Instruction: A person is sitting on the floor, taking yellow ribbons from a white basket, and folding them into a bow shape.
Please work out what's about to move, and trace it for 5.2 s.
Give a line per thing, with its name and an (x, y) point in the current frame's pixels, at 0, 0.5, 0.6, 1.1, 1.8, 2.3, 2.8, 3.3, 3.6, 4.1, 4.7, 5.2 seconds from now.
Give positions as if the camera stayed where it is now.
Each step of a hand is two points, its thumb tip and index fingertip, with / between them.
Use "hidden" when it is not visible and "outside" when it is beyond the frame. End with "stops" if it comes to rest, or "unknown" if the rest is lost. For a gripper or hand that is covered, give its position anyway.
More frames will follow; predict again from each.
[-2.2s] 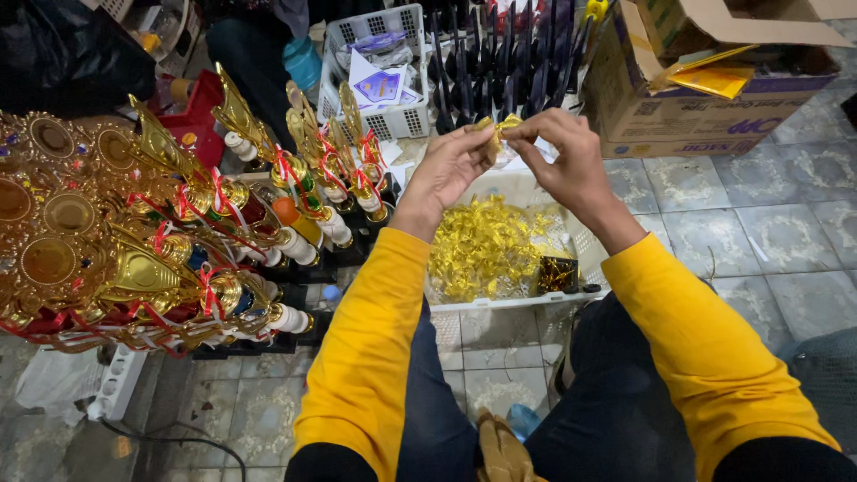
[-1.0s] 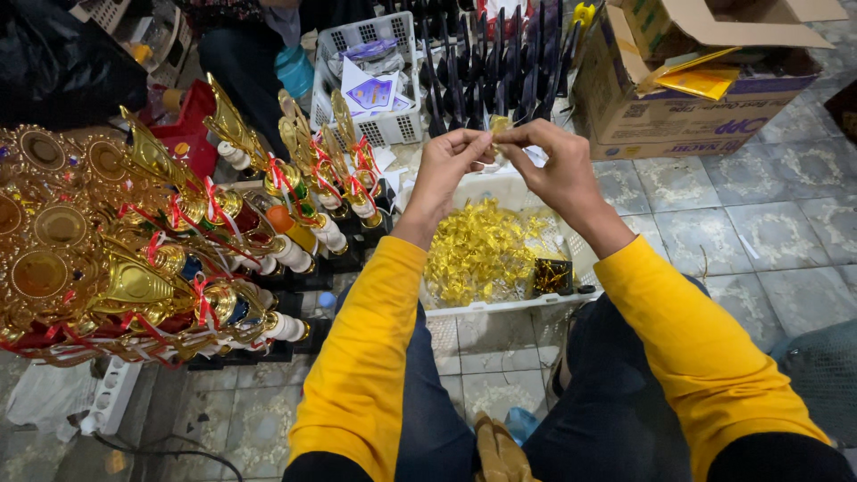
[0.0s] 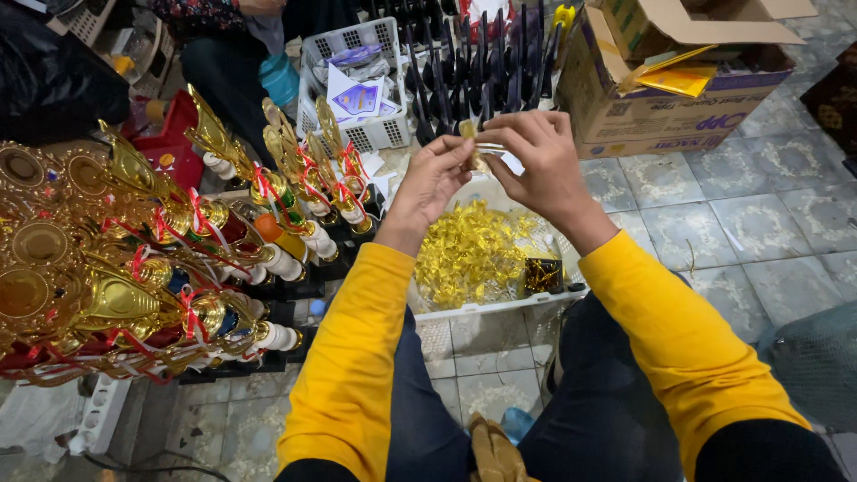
gold ribbon bow: (470, 138) (482, 138) (481, 140) (494, 168) (472, 145) (493, 152) (476, 122) (473, 148) (476, 152) hidden hidden hidden
left hand: (474, 142)/(471, 142) (475, 149)/(478, 147) (478, 157)/(479, 148) (474, 155)/(476, 171) (481, 151)/(476, 142) (475, 144)/(477, 155) (474, 133)/(472, 125) (481, 149)/(479, 141) (482, 150)/(479, 140) (473, 167)/(453, 145) (457, 204)/(448, 186) (437, 259)/(435, 232)
right hand: (484, 149)/(481, 138) (484, 133)/(490, 143) (488, 132)/(489, 144) (502, 177)/(487, 170) (488, 140)/(489, 142) (489, 164)/(487, 165) (489, 137)/(481, 126) (485, 139)/(483, 135) (484, 150)/(487, 132) (474, 209)/(474, 183) (537, 250)/(532, 242) (508, 246)/(512, 236)

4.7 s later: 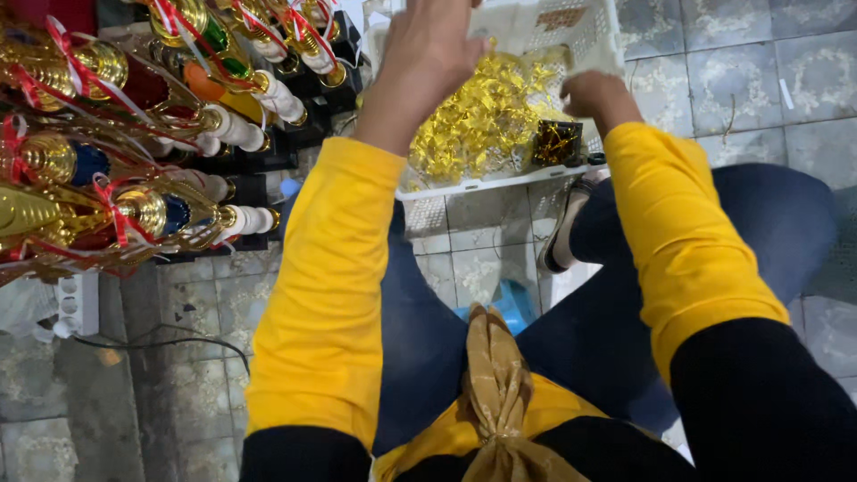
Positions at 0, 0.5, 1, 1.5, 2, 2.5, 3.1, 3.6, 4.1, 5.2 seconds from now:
left hand: (485, 48)/(471, 14) (450, 134)/(448, 92) (465, 167)/(453, 116) (472, 122)/(451, 103) outside outside outside outside outside outside
right hand: (568, 111)/(561, 99) (525, 102)/(530, 87) (522, 101)/(529, 95) (610, 14)/outside outside outside outside outside outside outside

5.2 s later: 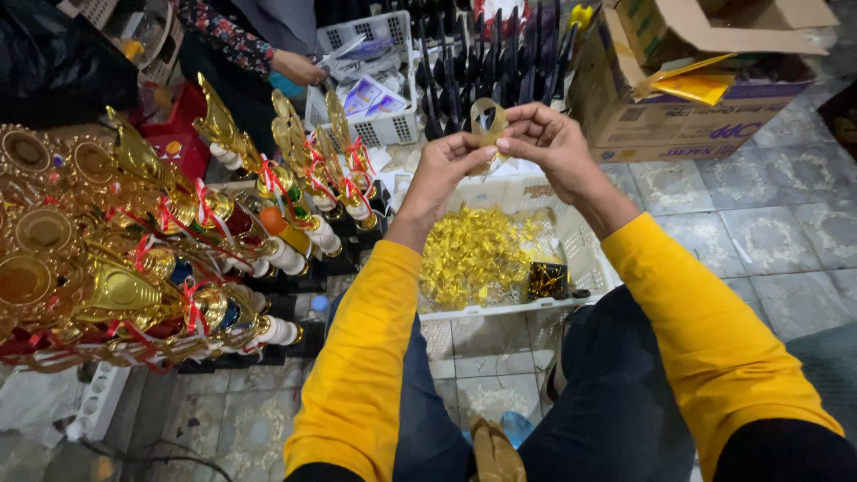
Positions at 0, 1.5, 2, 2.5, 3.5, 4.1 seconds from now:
gold ribbon strip for a bow: (487, 127) (485, 149) stops
left hand: (498, 149)/(491, 140) (490, 157)/(482, 140) (492, 157)/(483, 151) (495, 160)/(487, 151) (499, 168)/(489, 157) (495, 163)/(487, 151)
right hand: (498, 145)/(504, 112) (488, 154)/(491, 128) (517, 127)/(511, 113) (548, 286)/(553, 285) (551, 280)/(554, 282) (555, 262)/(553, 258)

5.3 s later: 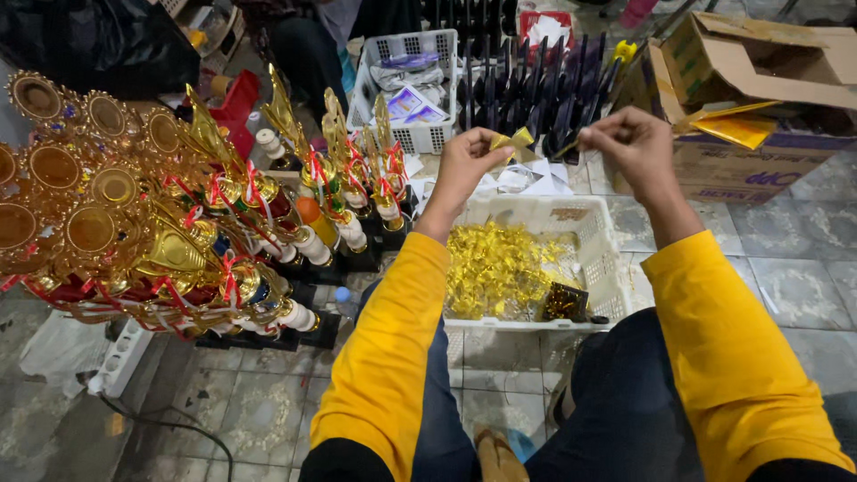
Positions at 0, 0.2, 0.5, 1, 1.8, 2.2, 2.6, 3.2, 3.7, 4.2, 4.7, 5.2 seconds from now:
gold ribbon strip for a bow: (512, 143) (512, 142) (512, 145) (509, 139) (514, 132) (518, 136) (518, 143) (520, 138) (521, 142) (520, 138) (525, 142) (531, 186)
thin gold twist tie: (568, 147) (572, 127) (550, 117) (521, 139) (512, 121) (529, 154) (526, 154) (527, 165) (531, 170) hidden hidden hidden
left hand: (514, 151)/(504, 138) (512, 150)/(504, 146) (511, 153)/(503, 149) (506, 140)/(504, 139) (505, 134)/(504, 136) (511, 141)/(512, 145) (509, 145)/(511, 151) (519, 141)/(508, 135) (525, 148)/(518, 131) (511, 138)/(508, 128) (523, 147)/(525, 141) (534, 191)/(536, 184)
right hand: (575, 133)/(587, 125) (579, 116)/(594, 114) (577, 112)/(592, 114) (526, 140)/(532, 141) (528, 151)/(531, 136) (527, 158)/(529, 143) (529, 158)/(527, 146) (520, 155)/(527, 139) (524, 158)/(528, 138) (525, 156)/(531, 142) (544, 149)/(538, 142) (540, 168)/(548, 148)

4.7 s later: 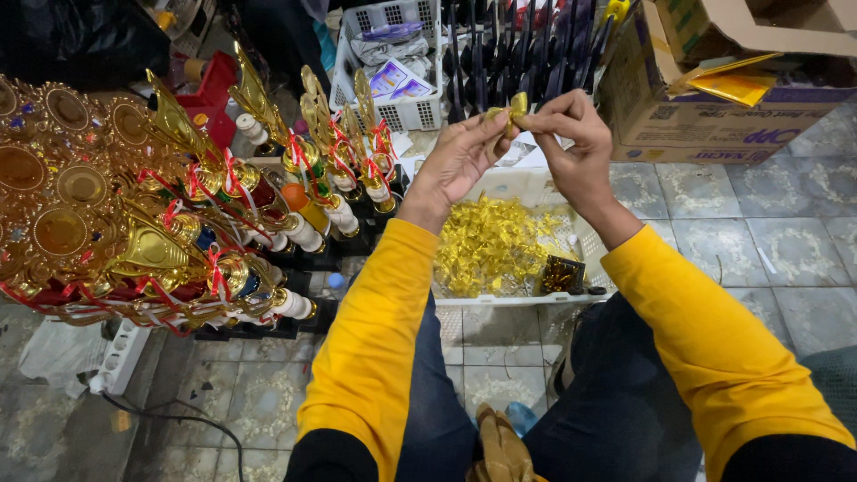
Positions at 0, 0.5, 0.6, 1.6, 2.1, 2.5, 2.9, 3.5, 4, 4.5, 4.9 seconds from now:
gold ribbon strip for a bow: (509, 112) (517, 160) (513, 167) (508, 127) (501, 116) (506, 123) (499, 127) (504, 136) (513, 121) (528, 113) (517, 116)
left hand: (507, 118)/(509, 111) (521, 164)/(523, 157) (518, 171)/(510, 169) (516, 132)/(510, 119) (508, 129)/(503, 119) (510, 132)/(506, 123) (501, 129)/(502, 126) (506, 129)/(506, 131) (515, 137)/(510, 126) (516, 126)/(500, 113) (508, 130)/(510, 127)
right hand: (528, 119)/(521, 111) (525, 140)/(533, 118) (519, 146)/(529, 127) (517, 139)/(517, 126) (519, 129)/(519, 127) (520, 132)/(520, 129) (527, 124)/(526, 117) (520, 125)/(516, 125) (527, 124)/(527, 127) (535, 119)/(534, 116) (530, 112)/(533, 127)

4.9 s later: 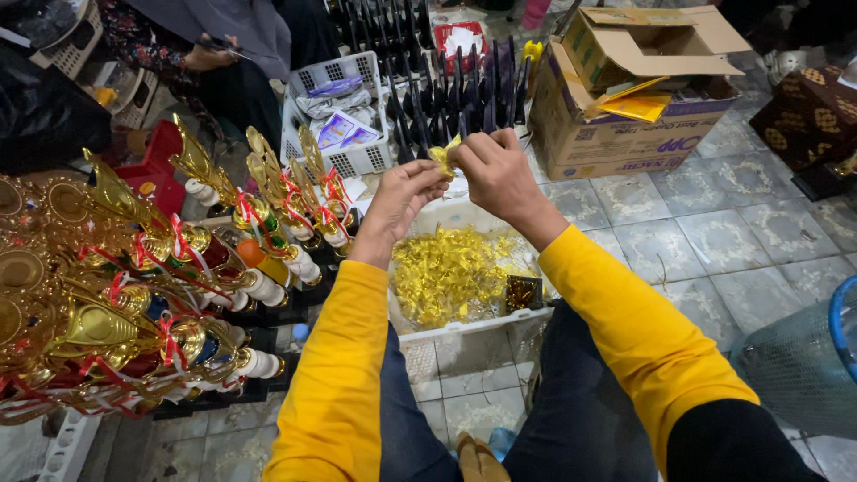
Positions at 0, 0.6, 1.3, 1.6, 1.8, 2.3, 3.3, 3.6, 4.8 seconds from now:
left hand: (440, 169)/(442, 166) (447, 171)/(444, 165) (437, 154)/(440, 157) (445, 173)/(436, 165) (453, 182)/(443, 176) (444, 168)/(440, 162) (444, 167)/(435, 159) (444, 169)/(435, 162) (426, 194)/(418, 176)
right hand: (453, 152)/(458, 165) (450, 161)/(456, 164) (451, 160)/(444, 159) (461, 152)/(453, 133) (449, 161)/(448, 152) (448, 158)/(451, 148) (455, 144)/(460, 132) (442, 177)/(446, 165) (528, 277)/(522, 267)

